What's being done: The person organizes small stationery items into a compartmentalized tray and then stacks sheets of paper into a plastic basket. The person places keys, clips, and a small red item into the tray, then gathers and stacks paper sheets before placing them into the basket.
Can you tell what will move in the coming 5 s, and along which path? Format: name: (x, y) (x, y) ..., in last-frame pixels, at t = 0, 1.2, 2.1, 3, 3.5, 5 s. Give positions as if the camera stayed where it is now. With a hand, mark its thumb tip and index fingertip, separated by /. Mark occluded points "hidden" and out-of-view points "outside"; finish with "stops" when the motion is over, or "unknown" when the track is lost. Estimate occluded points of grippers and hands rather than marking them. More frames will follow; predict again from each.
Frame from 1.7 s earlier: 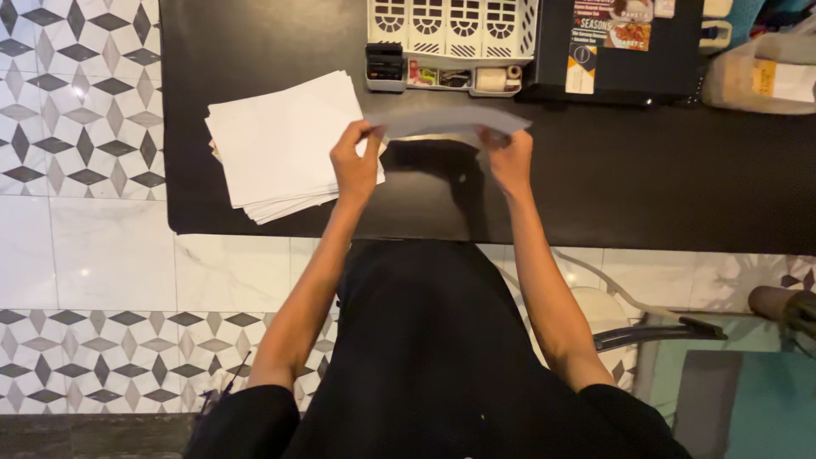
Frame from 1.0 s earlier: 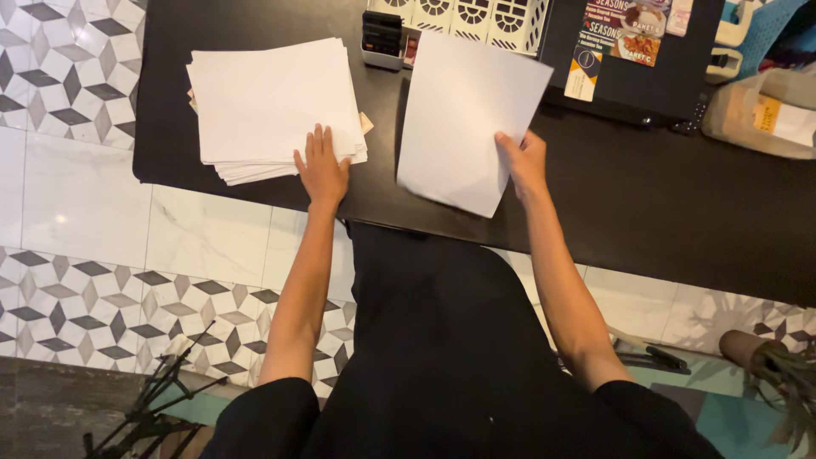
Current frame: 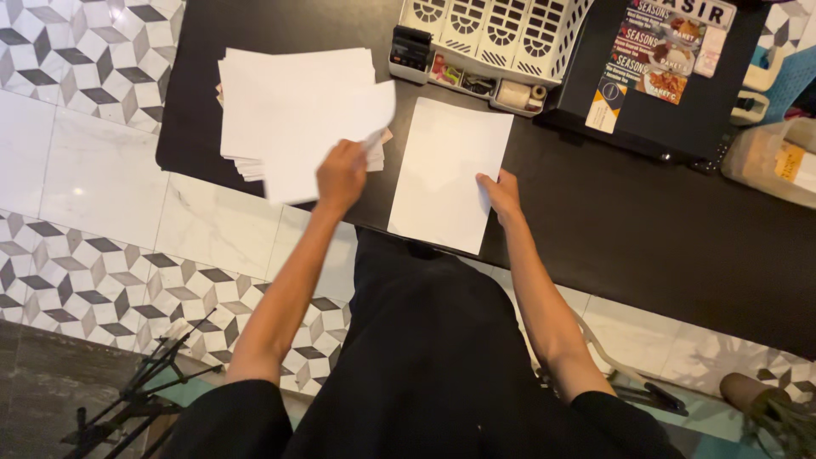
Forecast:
white paper sheet: (325, 143) (442, 168) (434, 172) hidden hidden hidden
white paper sheet: hidden (299, 109) (296, 118) (371, 177) (422, 164) (441, 166)
left hand: (363, 159)/(363, 149) (395, 169)/(388, 146) (357, 183)/(352, 167) (429, 170)/(428, 165) (473, 142)/(469, 132) (356, 170)/(350, 165)
right hand: (479, 175)/(479, 174) (473, 178)/(475, 173) (472, 178)/(474, 180) (475, 176)/(477, 177) (500, 159)/(480, 167) (486, 171)/(485, 169)

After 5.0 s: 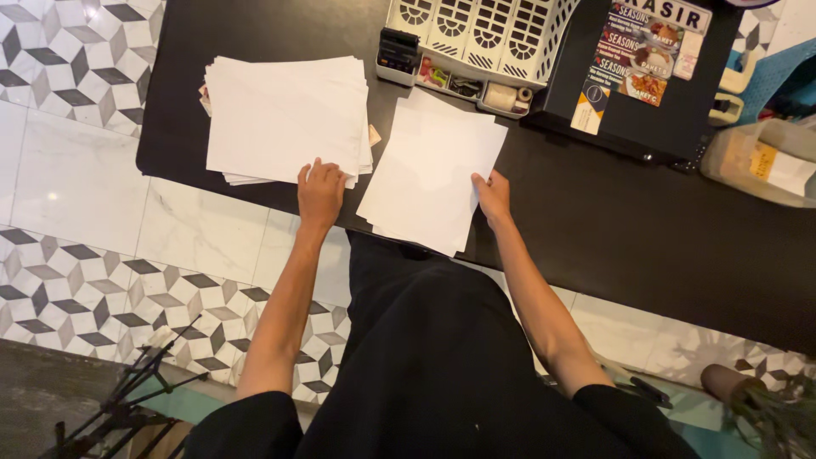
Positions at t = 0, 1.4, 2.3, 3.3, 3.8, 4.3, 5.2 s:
white paper sheet: (284, 121) (417, 171) (428, 176) hidden hidden hidden hidden
white paper sheet: hidden (282, 126) (282, 126) (287, 123) (276, 126) (286, 127) (316, 148)
left hand: (345, 175)/(339, 170) (460, 136)/(461, 142) (354, 195)/(338, 154) (328, 164)/(324, 157) (306, 139)/(300, 141) (331, 149)/(328, 148) (351, 138)/(340, 152)

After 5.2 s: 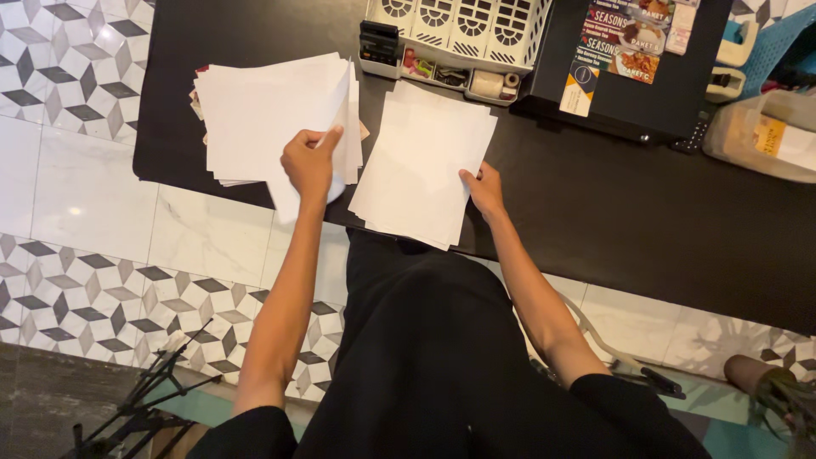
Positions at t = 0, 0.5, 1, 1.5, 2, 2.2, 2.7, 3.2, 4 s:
stack of white paper sheets: (423, 166) (433, 168) (426, 169) (422, 164) (423, 163) (431, 160) (454, 113) (435, 122) (448, 104)
white paper sheet: (306, 143) (379, 151) (432, 162) (416, 162) hidden hidden hidden hidden hidden
left hand: (338, 130)/(329, 145) (408, 120)/(403, 117) (421, 110)/(428, 106) (401, 158)/(383, 132) (400, 153)/(385, 127) (402, 143)/(367, 116) (409, 113)/(404, 101) (397, 119)/(377, 88) (391, 121)/(386, 113)
right hand: (462, 172)/(462, 164) (461, 173)/(461, 166) (466, 171)/(461, 164) (461, 165)/(462, 166) (455, 171)/(463, 155) (468, 173)/(471, 152) (493, 133)/(503, 114) (479, 128)/(485, 114) (492, 128)/(489, 119)

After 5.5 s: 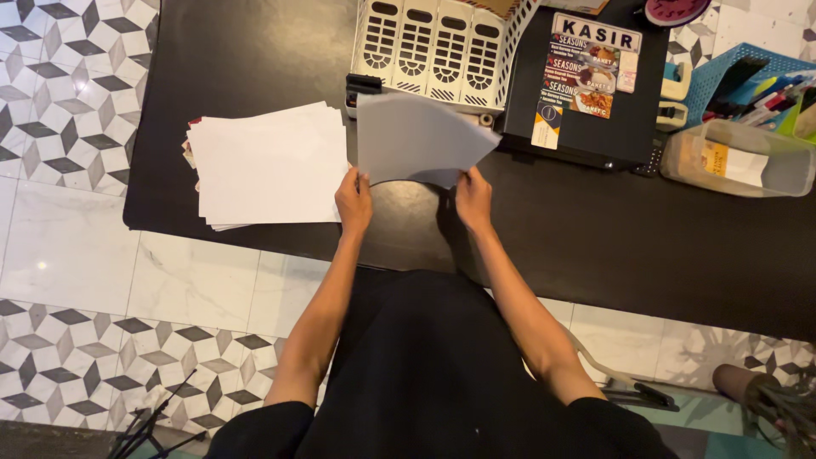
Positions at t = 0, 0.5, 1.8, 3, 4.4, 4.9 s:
stack of white paper sheets: (418, 140) (405, 148) (410, 167) (430, 73) (422, 78) (421, 87)
left hand: (365, 176)/(364, 175) (369, 190)/(363, 191) (328, 162)/(329, 146) (335, 78)/(337, 70) (313, 63)/(318, 59) (318, 69)/(322, 65)
right hand: (462, 173)/(458, 165) (463, 169)/(460, 166) (471, 149)/(468, 152) (486, 86)/(481, 79) (472, 79)/(470, 76) (475, 88)/(479, 79)

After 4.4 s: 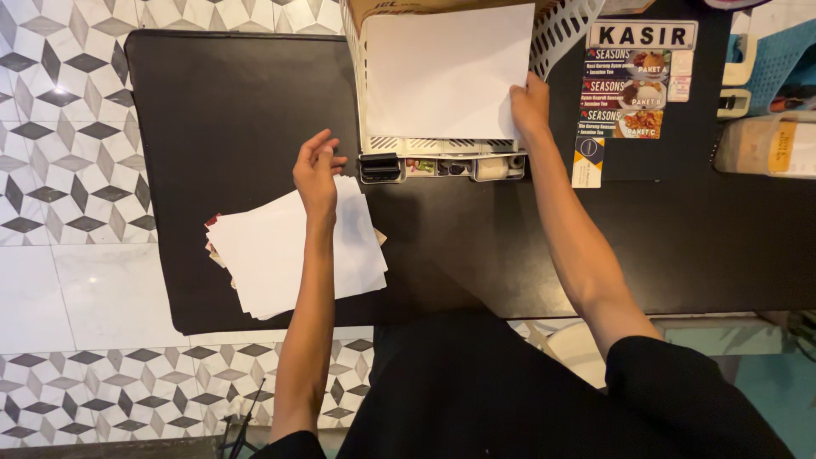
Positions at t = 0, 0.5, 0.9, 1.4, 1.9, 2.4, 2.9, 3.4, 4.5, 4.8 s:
stack of white paper sheets: (446, 74) (442, 72) (442, 73) (435, 74) (438, 81) (437, 80) (437, 75) (466, 88) stops
left hand: (326, 147)/(328, 133) (331, 148)/(333, 134) (335, 150)/(335, 136) (353, 136)/(355, 119) (429, 116)/(425, 90) (422, 119)/(418, 93) (423, 115)/(417, 89) (442, 117)/(439, 91) (387, 301)/(385, 287) (324, 308)/(312, 297)
right hand: (515, 89)/(511, 79) (515, 82)/(519, 66) (501, 88)/(531, 58) (483, 92)/(494, 60) (479, 78)/(493, 46) (484, 68)/(499, 36) (486, 65)/(502, 31) (474, 115)/(477, 83) (466, 302)/(460, 285) (429, 297)/(425, 276)

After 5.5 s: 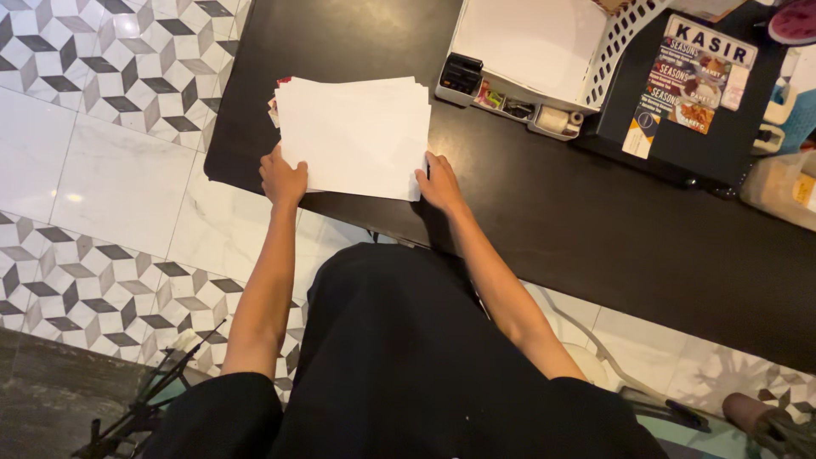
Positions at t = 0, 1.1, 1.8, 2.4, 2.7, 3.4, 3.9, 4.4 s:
white paper sheet: (352, 139) (352, 134) (389, 111) (468, 173) (500, 184) (499, 182) (508, 195) (511, 232)
white paper sheet: hidden hidden hidden (362, 123) (362, 123) (371, 138) (471, 158) (538, 179)
left hand: (304, 165)/(279, 146) (283, 140)/(278, 146) (331, 120)/(331, 117) (402, 154)/(402, 151) (426, 188)/(425, 159) (419, 186)/(421, 170) (499, 194)/(505, 180) (563, 231)/(573, 214)
right hand: (418, 172)/(428, 152) (424, 169)/(424, 172) (452, 168)/(469, 149) (526, 192)/(520, 190) (563, 205)/(560, 200) (556, 202)/(554, 195) (554, 200)/(550, 196) (600, 209)/(571, 194)

